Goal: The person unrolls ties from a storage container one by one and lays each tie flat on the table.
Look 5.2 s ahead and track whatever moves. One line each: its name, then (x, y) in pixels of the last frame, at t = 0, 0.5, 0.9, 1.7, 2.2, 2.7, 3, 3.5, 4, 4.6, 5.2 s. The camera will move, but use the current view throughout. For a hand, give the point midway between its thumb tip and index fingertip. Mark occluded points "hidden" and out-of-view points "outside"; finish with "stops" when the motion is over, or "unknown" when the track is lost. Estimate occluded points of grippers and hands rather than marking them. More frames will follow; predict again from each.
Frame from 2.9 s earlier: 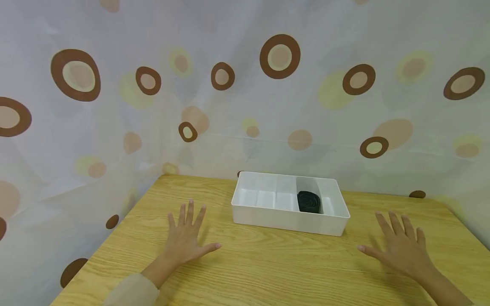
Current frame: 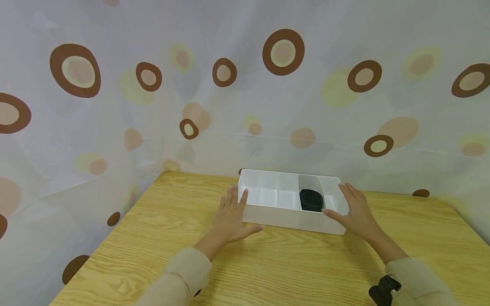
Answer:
left hand: (259, 205) (267, 201) (273, 203) unknown
right hand: (333, 196) (323, 193) (315, 193) (308, 197) (308, 197) stops

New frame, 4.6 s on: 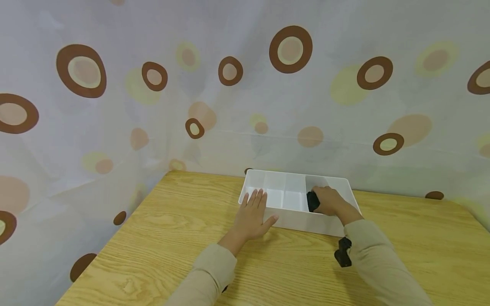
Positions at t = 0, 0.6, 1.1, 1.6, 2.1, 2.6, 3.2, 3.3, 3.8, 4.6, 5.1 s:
dark green striped tie: (313, 201) (313, 200) (313, 201) (312, 201) (312, 201) (312, 201) (312, 200) (311, 199) (313, 197) (316, 193) (317, 190)
right hand: (315, 201) (314, 201) (314, 201) (314, 202) (313, 201) (313, 201) (313, 201) (313, 201) (314, 198) (317, 191) (321, 186)

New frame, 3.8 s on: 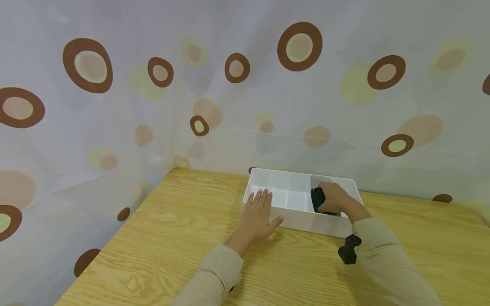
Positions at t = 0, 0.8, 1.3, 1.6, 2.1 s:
dark green striped tie: (318, 198) (321, 194) (323, 191) (326, 188) (331, 187)
right hand: (320, 198) (323, 192) (327, 187) (329, 186) (335, 185)

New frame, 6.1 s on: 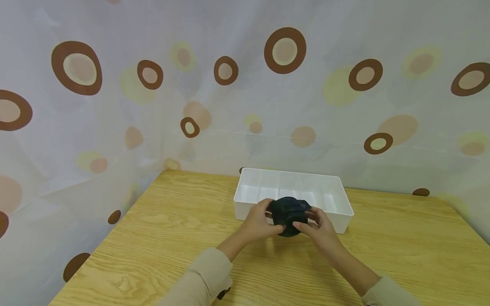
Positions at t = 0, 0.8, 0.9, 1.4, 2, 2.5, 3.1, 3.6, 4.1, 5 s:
dark green striped tie: (289, 214) (290, 238) (289, 240) (288, 242) (290, 241) (290, 242) (289, 246) (287, 246) (285, 247) (283, 249)
left hand: (286, 213) (286, 235) (286, 237) (287, 230) (294, 233) (294, 235) (286, 232) (278, 230) (271, 230) (263, 227)
right hand: (303, 211) (300, 233) (299, 235) (298, 237) (298, 238) (298, 239) (298, 242) (297, 241) (298, 239) (295, 248)

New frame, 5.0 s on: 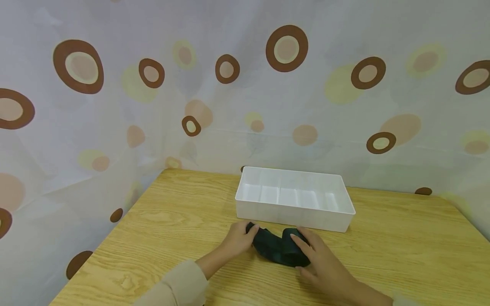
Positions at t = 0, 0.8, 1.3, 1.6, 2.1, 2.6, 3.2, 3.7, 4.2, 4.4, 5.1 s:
left hand: (264, 226) (259, 235) (259, 236) (258, 238) (263, 236) (275, 250) unknown
right hand: (297, 246) (301, 251) (305, 252) (305, 252) (306, 252) (306, 253) (307, 250) (309, 249) (298, 243) (295, 246) (302, 246)

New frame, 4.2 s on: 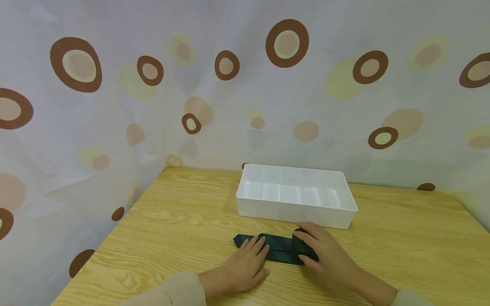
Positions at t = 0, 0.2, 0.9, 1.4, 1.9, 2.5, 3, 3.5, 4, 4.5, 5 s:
dark green striped tie: (287, 249) (287, 249) (289, 250) (291, 250) (293, 251) (294, 251) (295, 251) stops
right hand: (299, 240) (296, 243) (303, 243) (310, 243) (316, 243) (323, 243) (325, 243) (328, 242) (339, 246) stops

